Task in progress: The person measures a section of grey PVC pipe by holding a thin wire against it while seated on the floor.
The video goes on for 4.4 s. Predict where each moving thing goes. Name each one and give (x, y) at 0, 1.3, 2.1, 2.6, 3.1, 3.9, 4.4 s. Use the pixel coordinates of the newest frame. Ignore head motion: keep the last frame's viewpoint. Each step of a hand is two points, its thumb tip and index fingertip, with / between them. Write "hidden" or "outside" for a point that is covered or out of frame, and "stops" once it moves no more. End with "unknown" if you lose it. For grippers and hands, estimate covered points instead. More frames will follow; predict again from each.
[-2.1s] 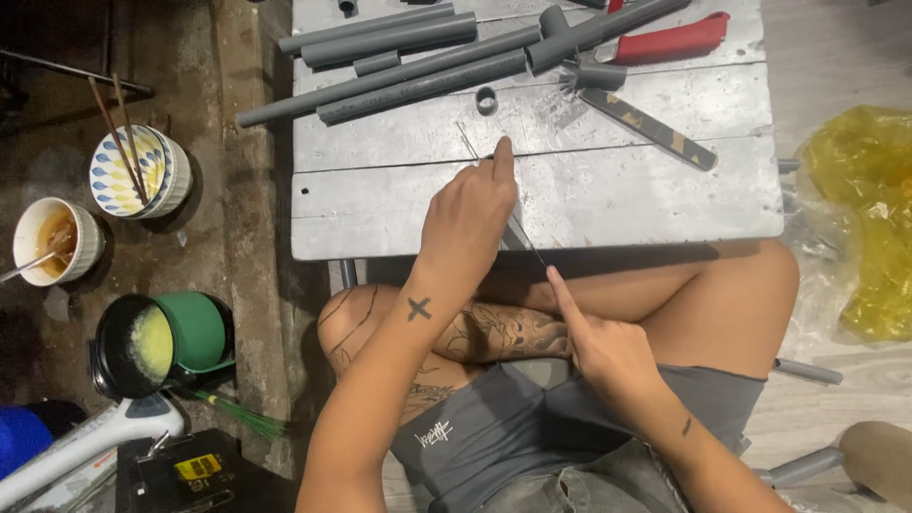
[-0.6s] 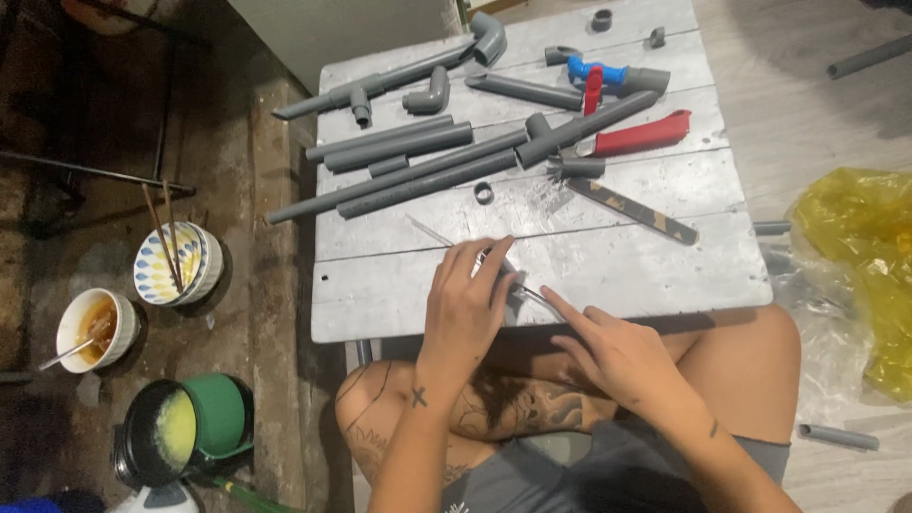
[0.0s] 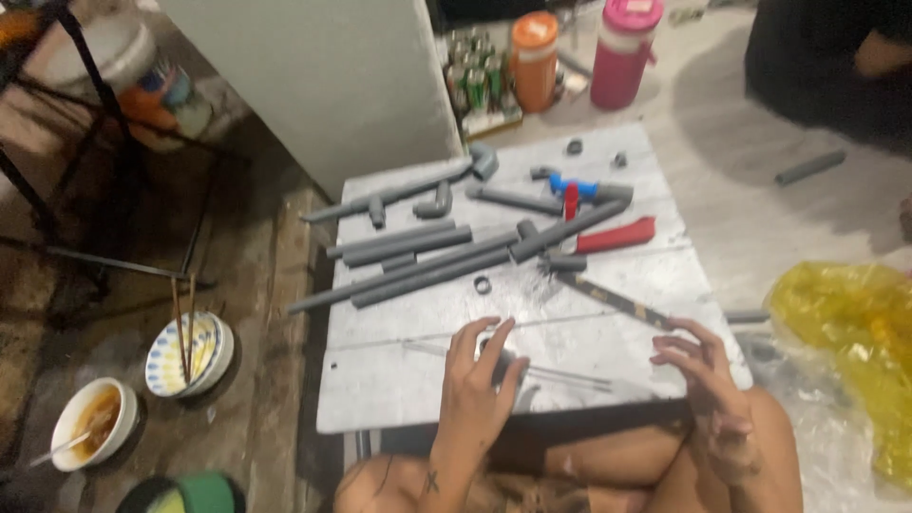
short grey PVC pipe: (499, 365) (499, 365) (499, 365) (499, 365) (499, 365) (513, 324) (506, 326)
thin hacksaw blade: (516, 368) (516, 368) (516, 368) (516, 368) (516, 368) (490, 337) (480, 332)
left hand: (523, 357)/(513, 321) (410, 409)/(417, 368) (531, 420)/(550, 458) (416, 451)/(400, 446) (378, 388)/(346, 343) (540, 292)/(549, 289) (519, 290)/(536, 300)
right hand: (753, 420)/(657, 377) (747, 479)/(694, 370) unknown

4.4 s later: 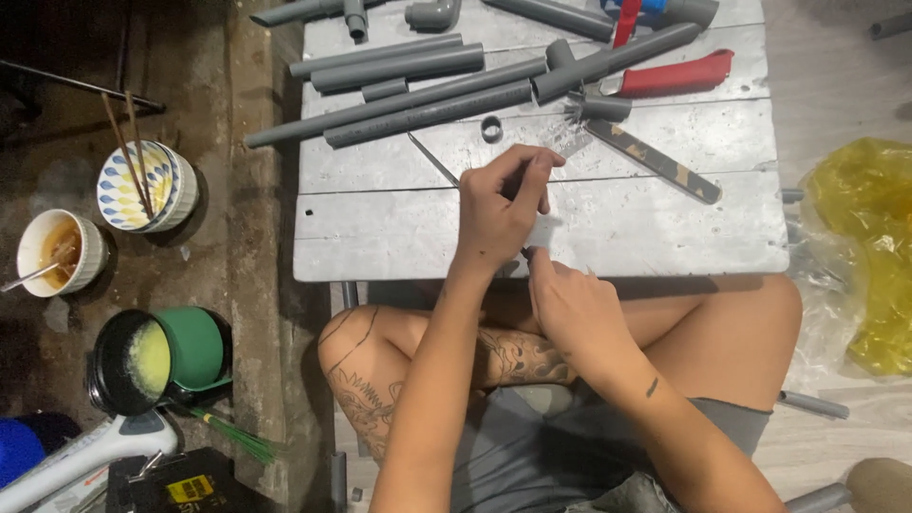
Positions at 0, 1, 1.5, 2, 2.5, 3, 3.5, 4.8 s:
short grey PVC pipe: (522, 200) (500, 221) (509, 227) (516, 237) (500, 241) (517, 248) (514, 255) (511, 256)
thin hacksaw blade: (480, 202) (480, 211) (488, 220) (502, 229) (477, 205) (487, 214) (486, 223) (495, 238)
left hand: (544, 152)/(562, 167) (503, 153)/(527, 171) (539, 187)/(541, 207) (557, 199)/(531, 229) (508, 194)/(497, 239) (515, 200)/(508, 241) (512, 203)/(506, 244) (498, 201)/(516, 238)
right hand: (540, 281)/(543, 278) (539, 300)/(539, 293) (529, 305)/(537, 294) (519, 297)/(531, 296) (526, 294)/(518, 301) (533, 298)/(525, 304) (526, 293)/(529, 303) (529, 316)/(533, 297)

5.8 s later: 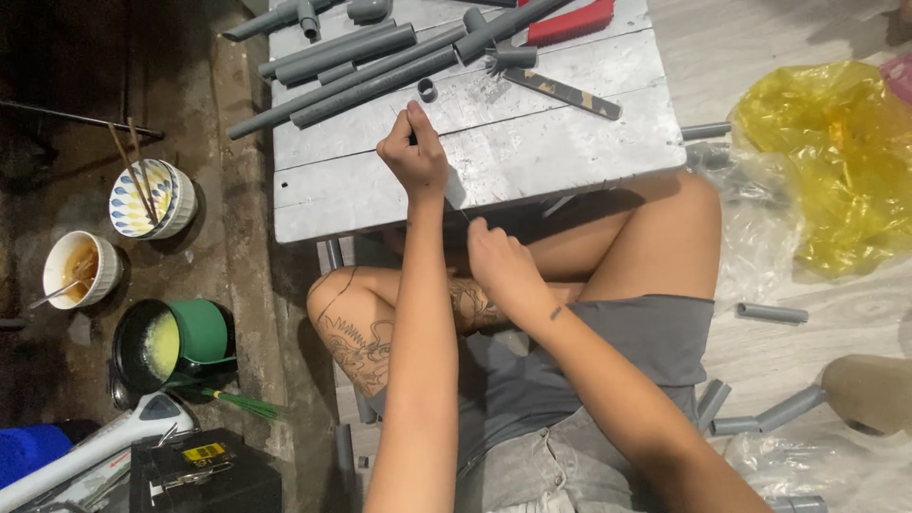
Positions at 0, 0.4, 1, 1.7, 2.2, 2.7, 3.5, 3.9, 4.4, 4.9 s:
thin hacksaw blade: (449, 198) (449, 199) (468, 224) (463, 215) (453, 215) (444, 189) (453, 207) (458, 209) (467, 212) (446, 194)
right hand: (491, 262)/(490, 236) (490, 249)/(489, 231) (509, 276)/(507, 258) (493, 266)/(495, 261) (485, 260)/(488, 257) (494, 246)/(479, 241) (498, 254)/(486, 256) (509, 262)/(489, 258) (509, 263)/(496, 257) (493, 239)/(478, 242)

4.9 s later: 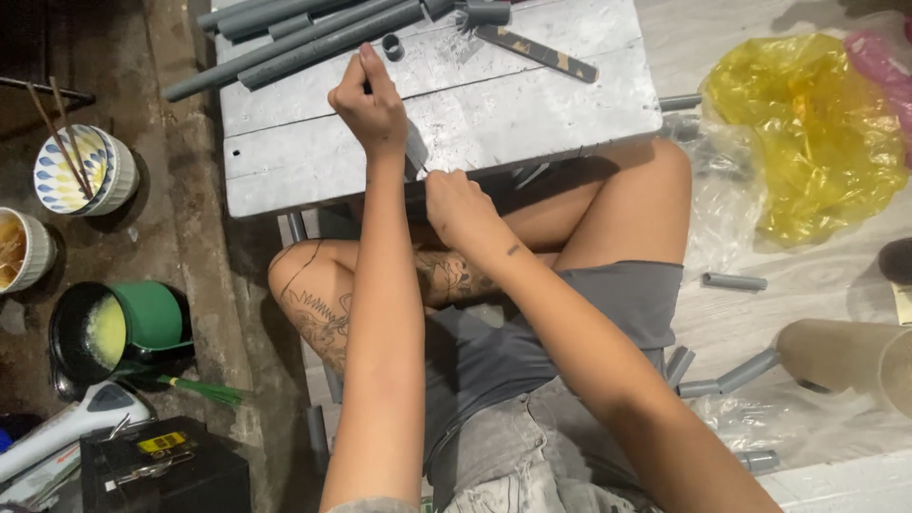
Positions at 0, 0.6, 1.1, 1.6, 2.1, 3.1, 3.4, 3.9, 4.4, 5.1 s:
short grey PVC pipe: (400, 128) (401, 129) (394, 126) (398, 121) (407, 138) (354, 101) (323, 84) (299, 90) (338, 115) (332, 109)
thin hacksaw blade: (412, 158) (424, 171) (420, 146) (435, 171) (448, 194) (474, 155) (459, 130) (428, 105) (455, 133) (450, 172)
left hand: (364, 55)/(378, 97) (368, 54)/(385, 93) (362, 53)/(378, 92) (367, 51)/(383, 92) (374, 54)/(388, 95) (361, 103)/(348, 81) (339, 93)/(308, 76) (313, 113)/(280, 115) (345, 133)/(319, 127) (348, 104)/(340, 86)
right hand: (464, 206)/(449, 209) (474, 221)/(464, 227) (463, 191)/(460, 194) (485, 227)/(470, 230) (519, 267)/(501, 253) (546, 181)/(545, 168) (527, 156)/(528, 139) (498, 127)/(492, 102) (517, 145)/(520, 133) (513, 206)/(511, 190)

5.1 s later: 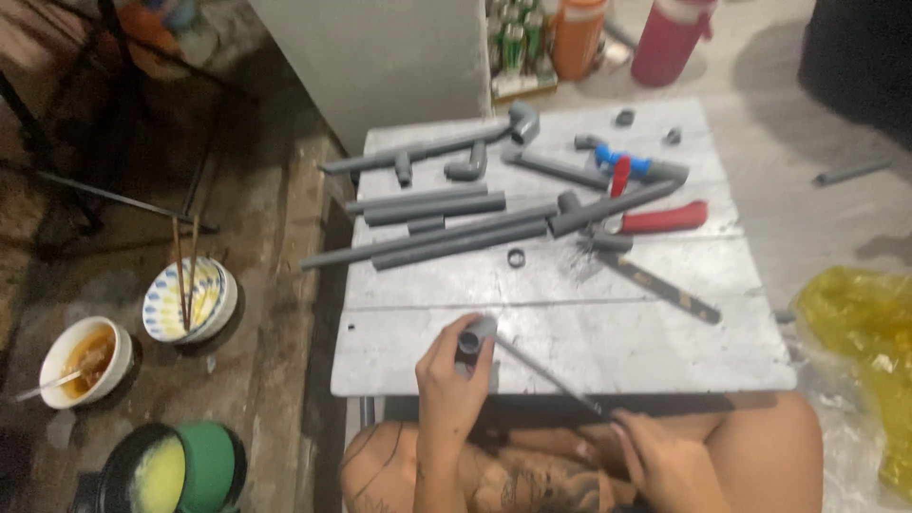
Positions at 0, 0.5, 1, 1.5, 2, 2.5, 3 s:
short grey PVC pipe: (475, 339) (518, 324) (492, 306) (487, 306) (500, 315) (513, 329) (517, 331)
thin hacksaw blade: (551, 379) (569, 383) (560, 389) (522, 359) (536, 387) (516, 358) (542, 391)
left hand: (491, 338)/(484, 319) (545, 317)/(545, 307) (514, 269)/(519, 302) (504, 268)/(510, 302) (514, 282)/(519, 313) (541, 314)/(526, 329) (531, 298)/(518, 330)
right hand: (621, 433)/(619, 415) (632, 435)/(634, 428) (626, 459)/(630, 447) (571, 425)/(574, 424) (602, 470)/(604, 467) (569, 431)/(574, 439) (613, 479)/(602, 458)

